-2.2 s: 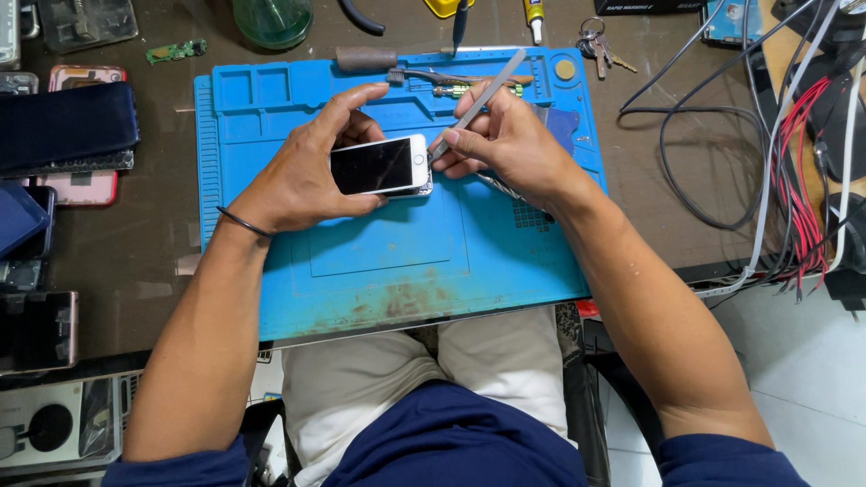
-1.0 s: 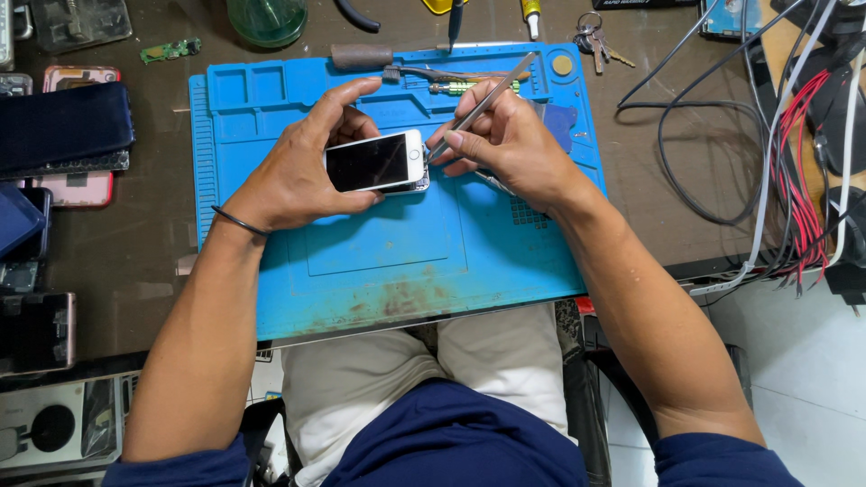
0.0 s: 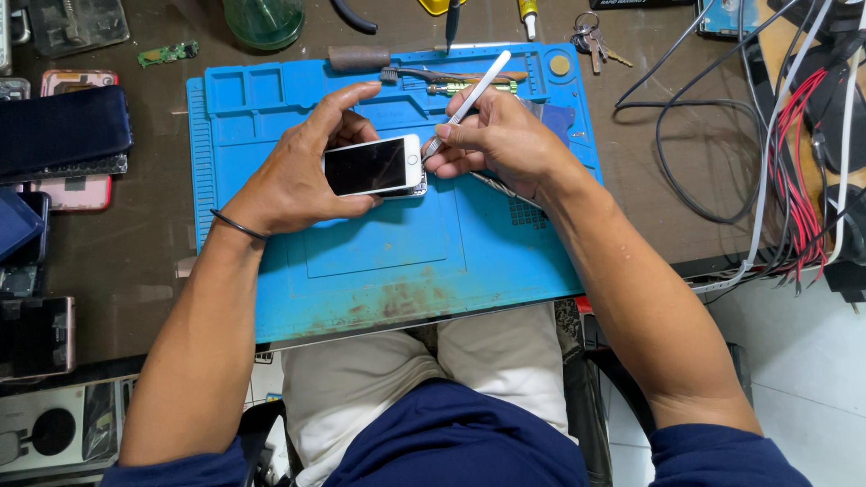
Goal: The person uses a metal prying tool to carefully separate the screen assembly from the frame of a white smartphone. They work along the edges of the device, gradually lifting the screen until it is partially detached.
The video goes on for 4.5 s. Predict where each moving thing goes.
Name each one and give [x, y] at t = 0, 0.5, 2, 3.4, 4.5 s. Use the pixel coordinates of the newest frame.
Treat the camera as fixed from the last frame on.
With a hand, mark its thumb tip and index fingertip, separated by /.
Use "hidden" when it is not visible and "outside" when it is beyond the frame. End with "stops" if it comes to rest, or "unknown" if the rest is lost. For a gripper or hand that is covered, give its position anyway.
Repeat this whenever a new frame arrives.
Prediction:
metal prying tweezers: [467, 107] [471, 105] [483, 113] [495, 115] [496, 138]
left hand: [372, 203]/[378, 90] [375, 203]/[380, 90] [375, 198]/[379, 86] [373, 184]/[383, 120] [386, 165]/[378, 128]
right hand: [437, 132]/[450, 115] [439, 132]/[455, 115] [449, 137]/[468, 121] [457, 140]/[470, 116] [449, 145]/[467, 135]

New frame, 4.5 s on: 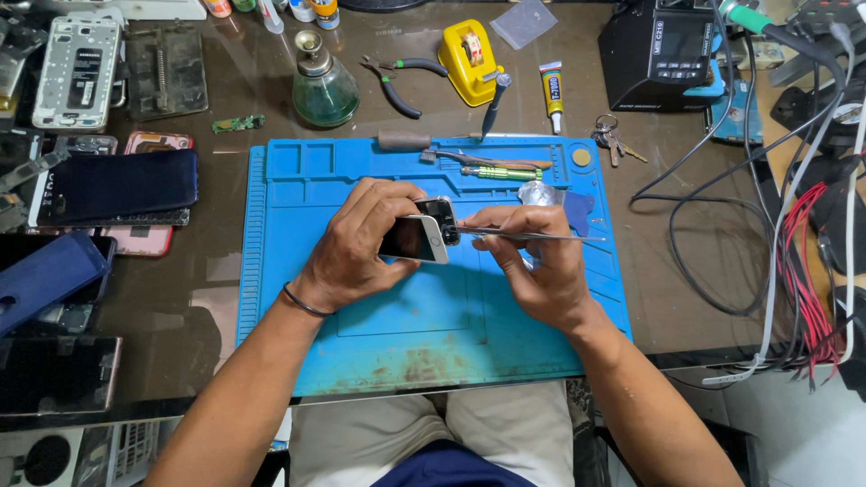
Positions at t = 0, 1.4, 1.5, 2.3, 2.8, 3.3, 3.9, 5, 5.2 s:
metal prying tweezers: [528, 235] [530, 228] [530, 232] [515, 246] [508, 249] [504, 247] [500, 245] [496, 256] [495, 261]
left hand: [423, 243]/[422, 216] [420, 253]/[424, 200] [420, 253]/[424, 198] [427, 251]/[416, 188] [434, 249]/[415, 191] [437, 250]/[416, 195] [436, 247]/[419, 193] [432, 249]/[423, 197] [432, 249]/[424, 198]
right hand: [485, 237]/[502, 231] [488, 235]/[505, 223] [485, 237]/[503, 226] [475, 237]/[490, 236] [464, 235]/[479, 234] [463, 231]/[476, 234] [458, 230]/[468, 234] [460, 238]/[456, 250] [477, 248]/[455, 252]

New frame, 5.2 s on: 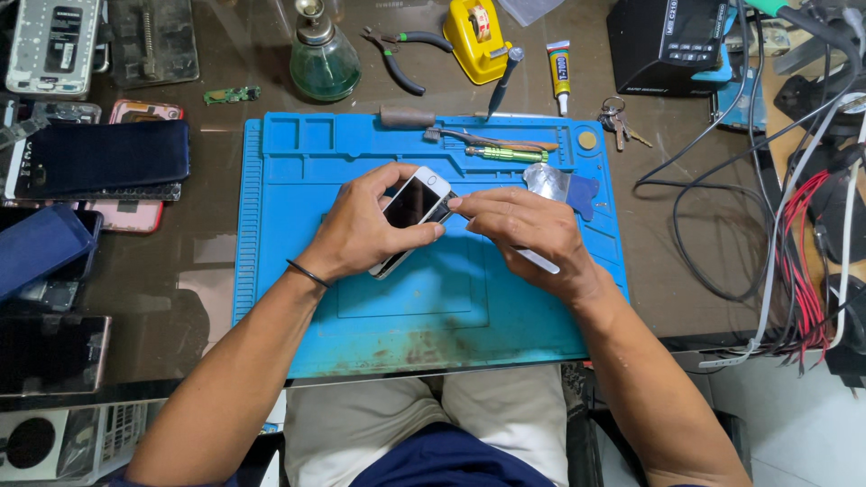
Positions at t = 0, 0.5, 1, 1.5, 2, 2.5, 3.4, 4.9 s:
metal prying tweezers: [506, 241] [513, 227] [512, 238] [522, 213] [517, 226] [511, 240] [560, 182] [504, 233]
right hand: [488, 227]/[465, 231] [474, 213]/[476, 211] [479, 223]/[472, 221] [477, 208]/[488, 205] [473, 213]/[477, 214] [472, 221]/[468, 229] [525, 183]/[531, 178] [464, 216]/[461, 222]

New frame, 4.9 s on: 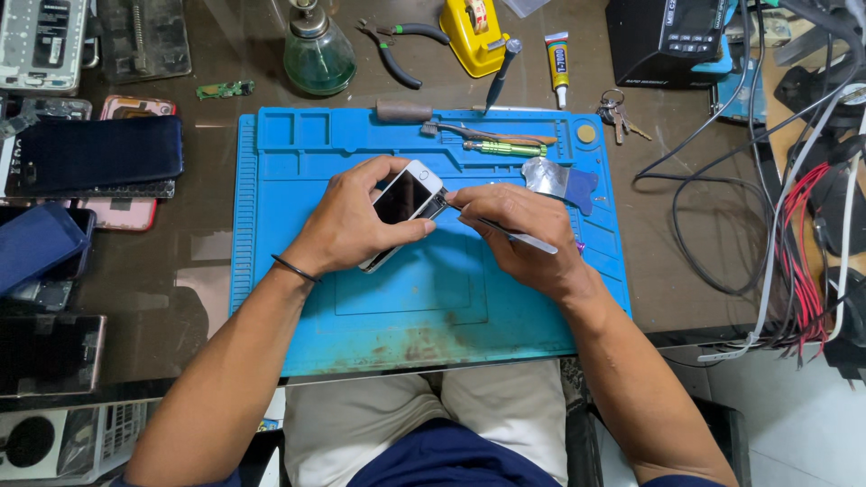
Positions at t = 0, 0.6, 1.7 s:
white smartphone: [401, 210] [405, 205] [417, 220]
metal prying tweezers: [502, 229] [535, 214] [487, 179]
left hand: [427, 226]/[420, 169] [429, 230]/[423, 162] [420, 241]/[422, 147]
right hand: [462, 211]/[458, 217] [489, 206]/[500, 200] [474, 205]/[464, 181]

